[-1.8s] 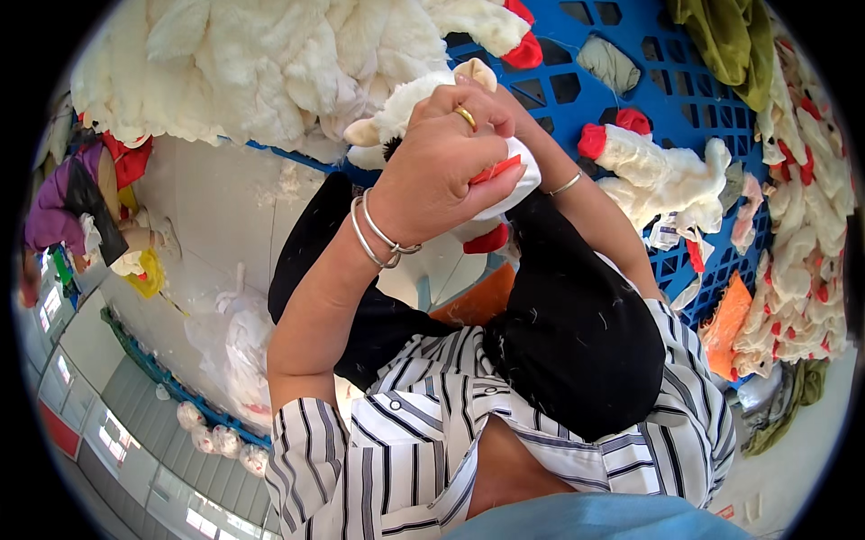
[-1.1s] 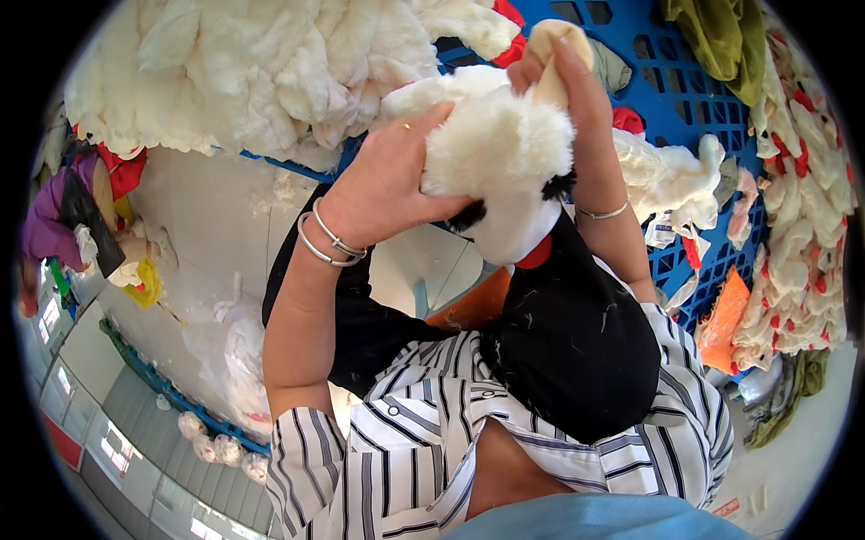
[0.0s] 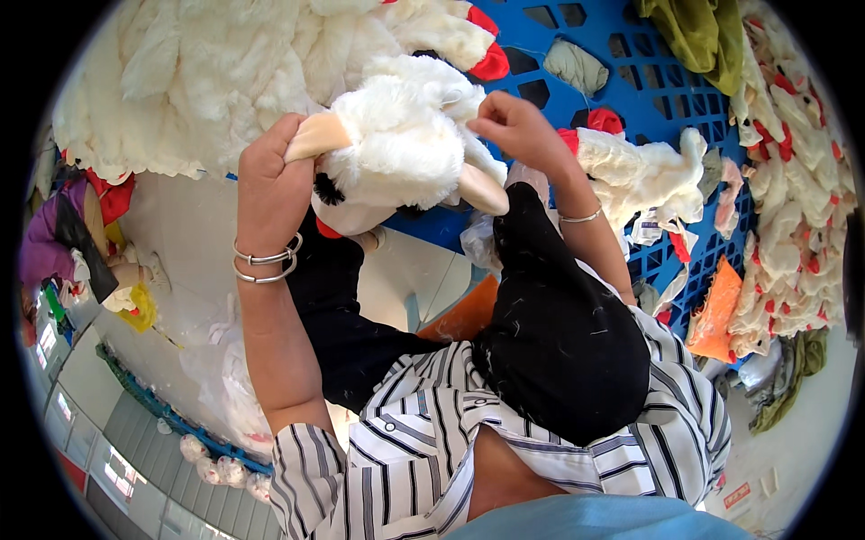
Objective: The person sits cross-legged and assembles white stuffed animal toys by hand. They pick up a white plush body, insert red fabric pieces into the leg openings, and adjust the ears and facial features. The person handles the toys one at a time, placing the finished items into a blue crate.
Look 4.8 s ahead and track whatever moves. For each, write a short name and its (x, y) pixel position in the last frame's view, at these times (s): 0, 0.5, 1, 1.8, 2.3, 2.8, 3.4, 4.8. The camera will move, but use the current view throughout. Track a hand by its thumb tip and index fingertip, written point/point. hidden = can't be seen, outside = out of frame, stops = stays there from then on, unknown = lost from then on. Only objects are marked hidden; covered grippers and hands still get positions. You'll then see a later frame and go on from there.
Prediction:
white plush lamb skin with red feet: (403, 132) (395, 134) (431, 121) (447, 147) (428, 160) (426, 167) (383, 139) (416, 139)
left hand: (309, 148)/(325, 136) (308, 140)/(327, 132) (276, 140)/(297, 127) (411, 148)/(410, 143) (375, 112)/(395, 124) (403, 174)/(413, 158) (361, 102)/(387, 100) (392, 181)/(379, 145)
right hand: (475, 125)/(485, 126) (429, 173)/(425, 101) (528, 69)/(505, 69) (549, 52)/(526, 55) (419, 174)/(404, 151) (451, 116)/(469, 104) (379, 167)/(413, 146) (477, 152)/(450, 134)

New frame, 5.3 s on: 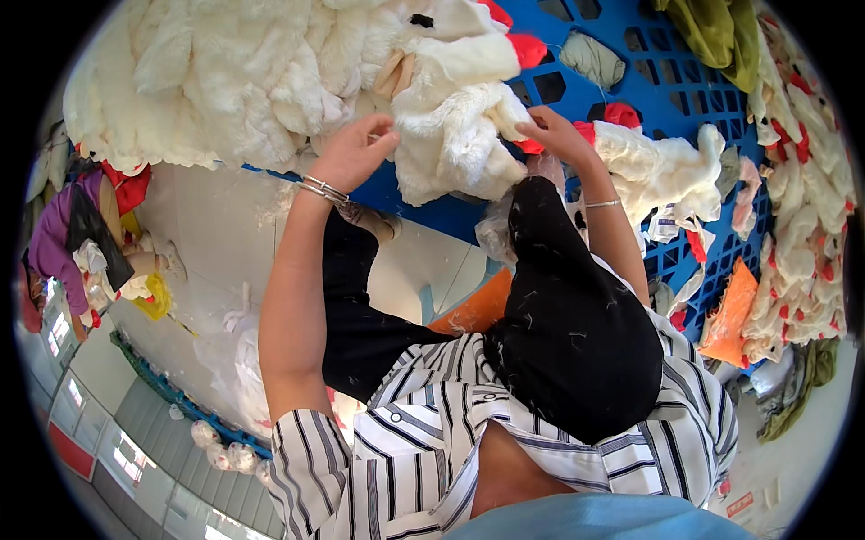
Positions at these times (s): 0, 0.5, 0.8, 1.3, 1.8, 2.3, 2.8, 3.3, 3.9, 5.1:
white plush lamb skin with red feet: (453, 108) (462, 114) (459, 112) (420, 145) (391, 152) (411, 153) (430, 125) (416, 139) (429, 124) (541, 66)
left hand: (395, 137)/(390, 125) (430, 136)/(430, 122) (410, 178)/(415, 157) (404, 137)/(399, 101) (346, 114)/(354, 104) (378, 130)/(380, 111) (301, 132)/(321, 115) (421, 140)/(417, 100) (410, 123)/(408, 106) outside
right hand: (519, 126)/(526, 120) (531, 72)/(540, 61) (532, 60)/(537, 59) (395, 140)/(384, 112) (401, 114)/(398, 107) (422, 107)/(422, 97) (539, 106)/(538, 92) (478, 118)/(468, 87) (471, 105)/(453, 99) unknown

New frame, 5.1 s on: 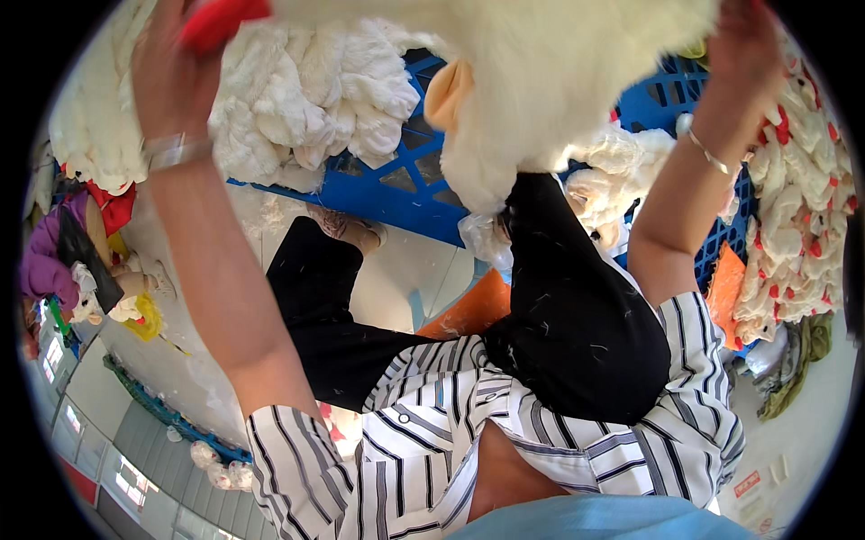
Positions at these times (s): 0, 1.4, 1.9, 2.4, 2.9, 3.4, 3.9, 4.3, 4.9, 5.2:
white plush lamb skin with red feet: (527, 67) (482, 92) (491, 103) hidden hidden hidden hidden hidden hidden hidden
white plush lamb skin with red feet: (365, 88) (365, 88) (365, 88) (365, 88) (394, 37) (463, 109) (478, 132) (518, 98) (513, 145) (509, 132)
left hand: outside (434, 130)/(430, 140) (446, 177)/(446, 165) (409, 100)/(399, 64) (400, 37)/(400, 18) (476, 167)/(473, 156) (462, 113)/(456, 105) (494, 104)/(495, 90) (445, 124)/(443, 86) (387, 84)/(436, 73)

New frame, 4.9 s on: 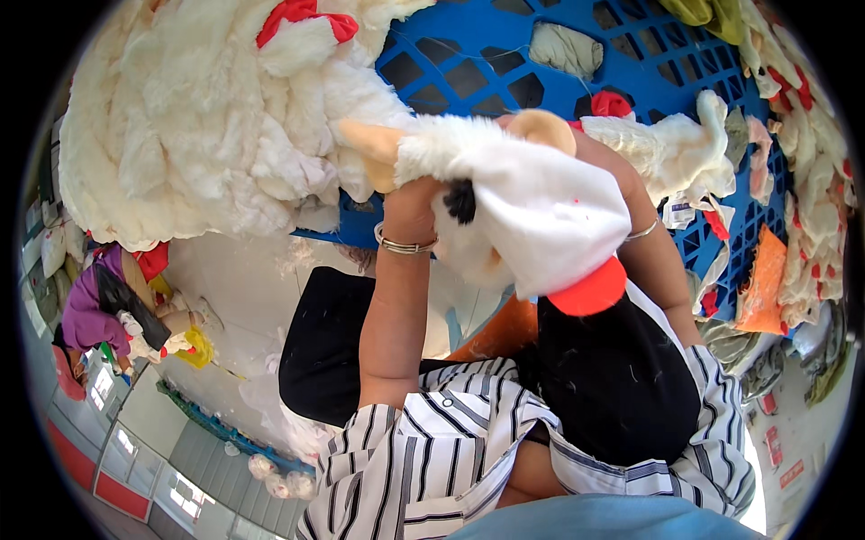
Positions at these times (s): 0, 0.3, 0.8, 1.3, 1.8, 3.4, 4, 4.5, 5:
white plush lamb skin with red feet: (507, 196) (496, 190) (503, 164) (503, 194) (511, 204) (464, 175) (457, 184) (442, 196) (458, 125)
left hand: (440, 173)/(432, 129) (366, 151)/(415, 125) (296, 200)/(311, 196) (477, 160)/(467, 133) (471, 133)/(478, 153) (390, 149)/(412, 125) (428, 164)/(446, 148) (439, 103)/(443, 71) (463, 122)/(459, 106)
right hand: (525, 178)/(487, 129) (541, 130)/(529, 112) (632, 66)/(618, 63) (526, 131)/(522, 130) (497, 172)/(496, 149) (591, 55)/(592, 97) (547, 115)/(541, 129) (527, 126)/(496, 124) (509, 128)/(508, 115)

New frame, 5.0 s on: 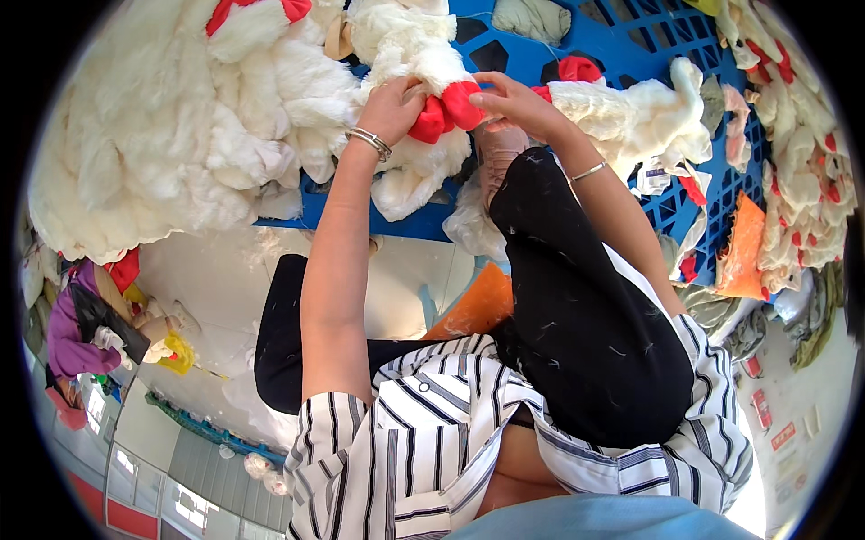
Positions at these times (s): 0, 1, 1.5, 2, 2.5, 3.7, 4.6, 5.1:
white plush lamb skin with red feet: (416, 94) (397, 95) (402, 93) (406, 92) (404, 83) (409, 88) (444, 53) (438, 58)
left hand: (424, 94)/(420, 78) (472, 72)/(469, 56) (464, 69)/(459, 58) (458, 67)/(450, 66) (453, 75)/(460, 61) (421, 132)/(397, 118) (325, 79)/(333, 61) (415, 110)/(414, 111)
right hand: (472, 96)/(472, 84) (511, 60)/(495, 30) (512, 55)/(522, 28) (496, 69)/(506, 59) (475, 81)/(476, 66) (530, 60)/(521, 52) outside (473, 82)/(476, 91)

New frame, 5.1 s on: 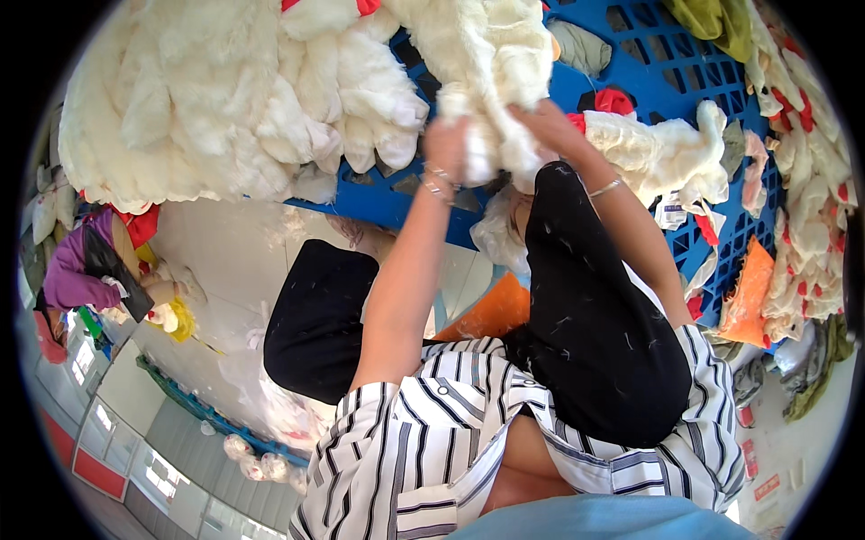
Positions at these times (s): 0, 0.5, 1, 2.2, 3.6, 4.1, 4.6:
white plush lamb skin with red feet: (487, 74) (480, 133) hidden hidden hidden hidden hidden
bunch of white plush lamb skins: hidden (260, 75) (260, 75) (456, 158) (458, 234) stops
white plush lamb skin with red feet: hidden hidden hidden (462, 104) (413, 134) (396, 126) (444, 113)
left hand: (459, 120)/(457, 121) (543, 255)/(537, 240) (164, 89)/(126, 95) (478, 172)/(465, 150) (373, 179)/(335, 115) (239, 174)/(255, 151) (468, 288)/(468, 259)
right hand: (517, 101)/(517, 111) (478, 188)/(484, 163) (777, 64)/(756, 29) (536, 111)/(532, 102) (465, 69)/(451, 59) (592, 24)/(555, 24) outside

